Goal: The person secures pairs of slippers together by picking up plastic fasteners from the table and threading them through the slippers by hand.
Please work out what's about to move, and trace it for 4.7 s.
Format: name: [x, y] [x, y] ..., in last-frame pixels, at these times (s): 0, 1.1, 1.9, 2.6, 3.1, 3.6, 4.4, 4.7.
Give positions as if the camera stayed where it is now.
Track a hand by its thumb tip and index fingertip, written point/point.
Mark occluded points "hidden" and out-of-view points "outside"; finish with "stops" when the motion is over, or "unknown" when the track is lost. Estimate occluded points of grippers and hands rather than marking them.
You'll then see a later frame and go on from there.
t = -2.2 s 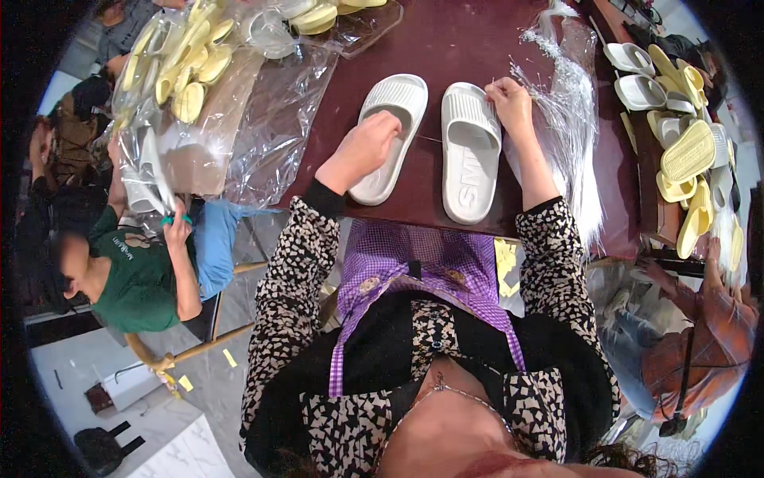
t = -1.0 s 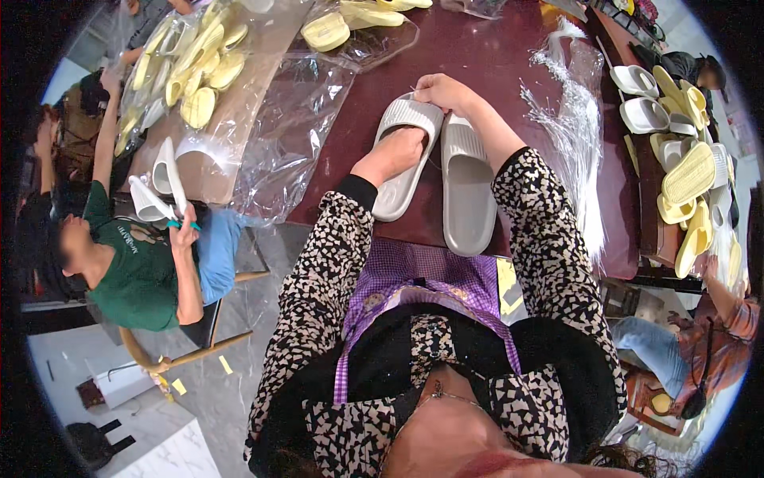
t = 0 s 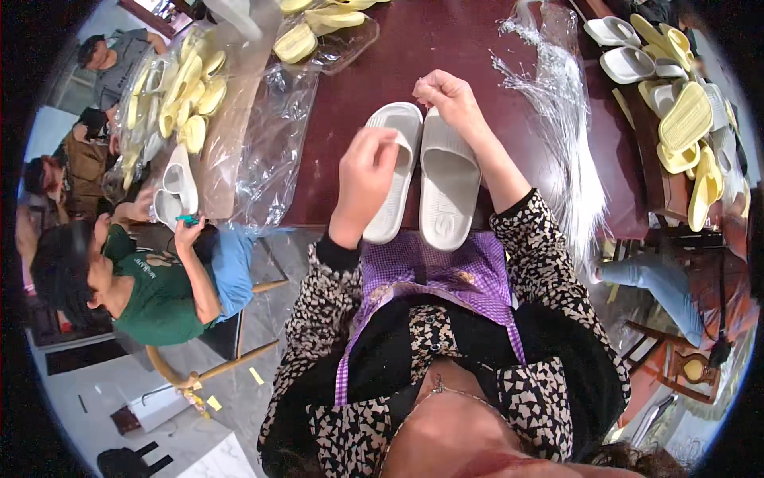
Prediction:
thin plastic fastener: [420, 93] [419, 102] [414, 103] [412, 105] [400, 107] [404, 109] [394, 100] hidden
left hand: [392, 147]/[392, 130] [414, 99]/[416, 101] [412, 104]/[411, 105] [405, 102]/[405, 104] [393, 103]/[389, 106] [397, 108]/[392, 111] [373, 90]/[376, 89] [327, 125]/[328, 120]
right hand: [418, 88]/[417, 91] [428, 109]/[426, 109] [423, 110]/[423, 109] [426, 115]/[424, 118] [411, 114]/[413, 113] [406, 118]/[410, 115] [430, 90]/[427, 89] [441, 160]/[433, 161]

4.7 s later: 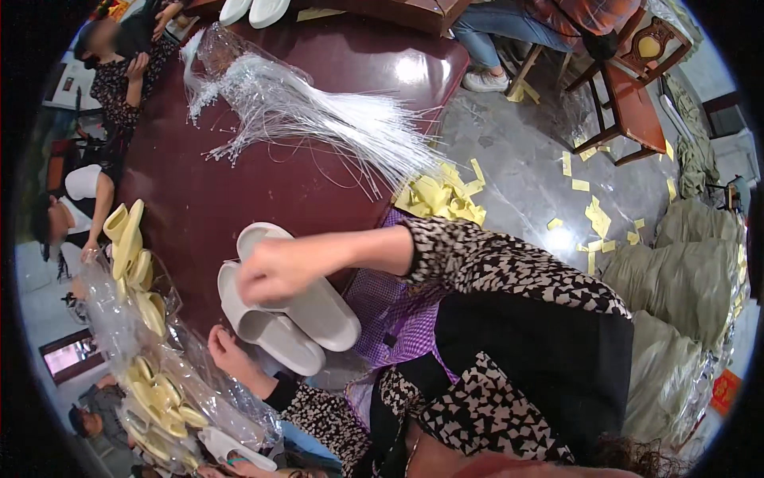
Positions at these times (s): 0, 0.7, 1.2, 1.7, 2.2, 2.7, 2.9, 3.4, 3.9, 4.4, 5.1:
light grey slipper: [267, 323] [268, 316] [267, 281] outside hidden hidden hidden hidden hidden hidden hidden
light grey slipper: [302, 290] [286, 266] [257, 220] outside hidden hidden hidden hidden hidden hidden hidden
thin plastic fastener: hidden hidden hidden hidden hidden hidden hidden hidden [328, 162] [277, 173] [259, 204]
left hand: [219, 330]/[217, 324] [229, 322]/[231, 314] [233, 319]/[235, 311] [233, 317]/[235, 309] [232, 314]/[233, 307] [233, 313]/[232, 306] [233, 314]/[232, 307] [234, 312]/[233, 306] [246, 265]/[247, 256] [256, 169]/[261, 167] [264, 218]/[263, 231]
right hand: [255, 300]/[258, 301] [280, 311]/[273, 290] [253, 253]/[257, 238] outside [294, 98]/[292, 90] [272, 136]/[279, 128] [272, 136]/[278, 127] [269, 134]/[275, 130] [280, 146]/[279, 142] [282, 174]/[279, 171] [282, 148]/[278, 139]

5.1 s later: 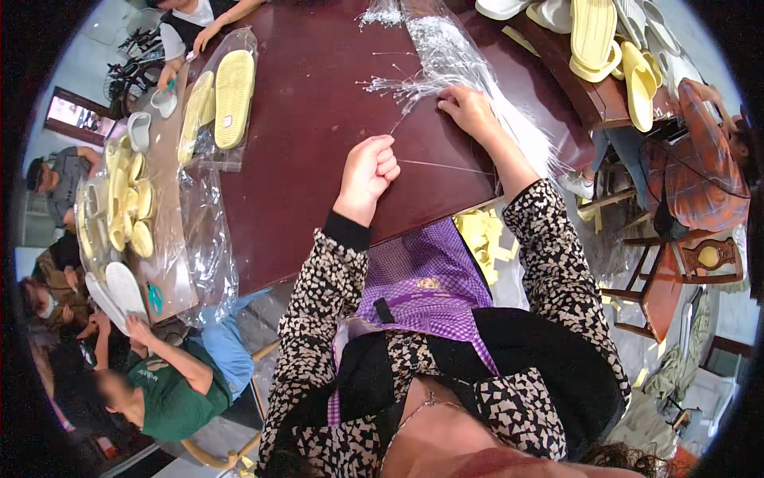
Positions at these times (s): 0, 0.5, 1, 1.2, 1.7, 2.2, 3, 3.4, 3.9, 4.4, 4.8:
thin plastic fastener: [399, 124] [351, 188] [322, 158] [318, 179] [316, 174] [344, 187] [328, 147] [330, 149] [332, 151] [329, 161] [307, 157]
clear plastic bag: [209, 245] [209, 245] [209, 245] [209, 245] [209, 245] [195, 237] [83, 154] [53, 179] [76, 184] [78, 224] [78, 224]
left hand: [391, 138]/[382, 146] [320, 188]/[320, 196] [320, 198]/[325, 195] [317, 210]/[323, 206] [252, 287]/[218, 275] [234, 301]/[216, 277] [81, 178]/[78, 175] [70, 181]/[68, 185] [78, 170]/[80, 176] [207, 191]/[202, 182] [129, 466]/[136, 459]
right hand: [441, 104]/[443, 95] [449, 93]/[450, 85] [443, 167]/[435, 156] [366, 228]/[356, 216] [321, 179]/[317, 182] [326, 174]/[323, 179] [338, 164]/[337, 170] unknown

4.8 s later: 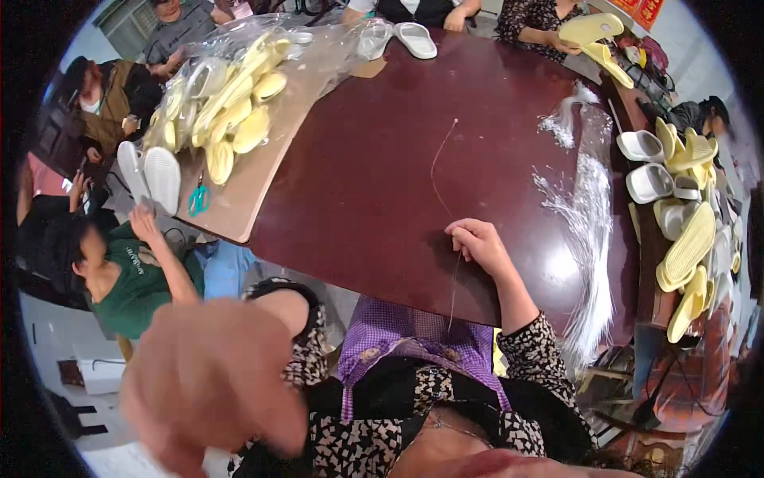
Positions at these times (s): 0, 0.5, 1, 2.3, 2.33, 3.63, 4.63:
thin plastic fastener: [444, 209] [449, 211] [452, 214] hidden hidden [464, 221] [464, 203]
light grey slipper: hidden hidden hidden hidden hidden [365, 159] [403, 196]
light grey slipper: hidden hidden hidden hidden hidden [386, 216] [449, 229]
left hand: [172, 435]/[197, 435] outside unknown
right hand: [456, 230]/[448, 232] [455, 227]/[447, 229] [456, 227]/[449, 229] [460, 233]/[453, 234] [460, 232]/[454, 234] [471, 220]/[463, 223] [474, 215]/[463, 218]

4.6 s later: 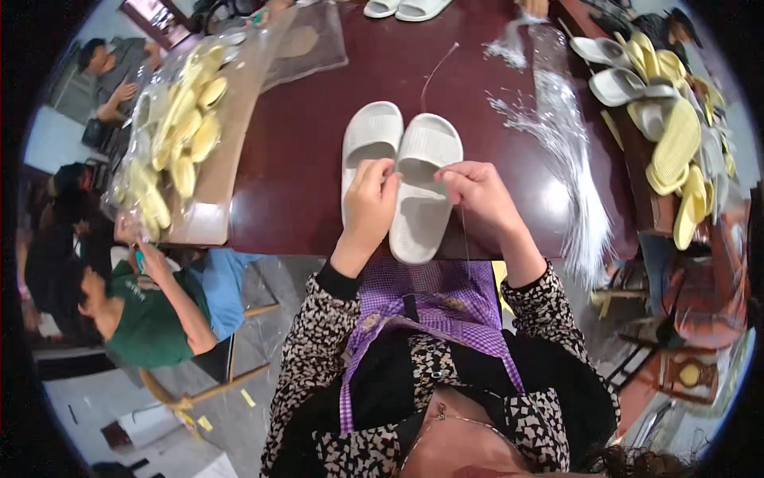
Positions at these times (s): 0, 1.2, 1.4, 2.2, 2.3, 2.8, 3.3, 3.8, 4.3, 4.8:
thin plastic fastener: [437, 161] [387, 250] [391, 272] [395, 265] [396, 241] [458, 143] [451, 125] [413, 112] [370, 115] [363, 116]
light grey slipper: [370, 155] [370, 155] [370, 155] [370, 155] [370, 155] [370, 155] [372, 173] stops
left hand: [403, 180]/[398, 164] [390, 277]/[392, 269] [387, 280]/[389, 271] [380, 274]/[379, 270] [383, 255]/[381, 251] [391, 191]/[388, 191] [386, 171]/[385, 169] [388, 165]/[389, 161] [392, 165]/[393, 161] [395, 167]/[396, 163]
right hand: [449, 171]/[440, 176] [447, 275]/[432, 267] [437, 269]/[426, 263] [425, 262]/[425, 259] [427, 244]/[424, 240] [455, 173]/[445, 163] [455, 125]/[459, 133] [407, 87]/[406, 91] [374, 111]/[375, 108] [364, 117]/[365, 118]

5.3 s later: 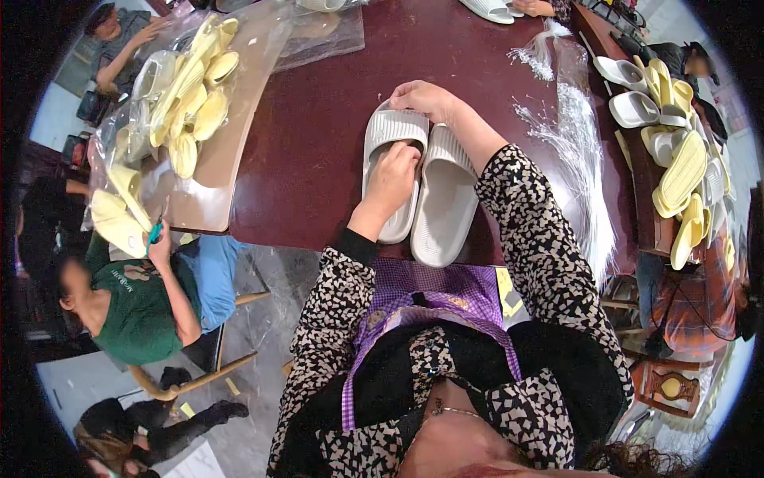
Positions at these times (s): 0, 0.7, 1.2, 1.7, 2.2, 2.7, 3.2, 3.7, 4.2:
thin plastic fastener: [389, 104] [399, 108] [422, 114] [434, 128] [436, 130] [435, 130] [437, 131] [438, 138] [437, 120]
light grey slipper: [393, 165] [400, 182] stops
left hand: [414, 160]/[416, 156] [393, 124]/[393, 116] [420, 118]/[422, 113] [424, 122]/[424, 124] [426, 122]/[426, 125] [427, 127]/[427, 128] [428, 130]/[430, 130] [432, 143]/[435, 145] [376, 124]/[376, 114]
right hand: [388, 106]/[389, 107] [411, 112]/[408, 112] [428, 118]/[423, 117] [445, 126]/[441, 125] [442, 132]/[440, 130] [441, 133]/[439, 130] [444, 130]/[444, 121] [443, 141]/[444, 130] [465, 141]/[462, 136]

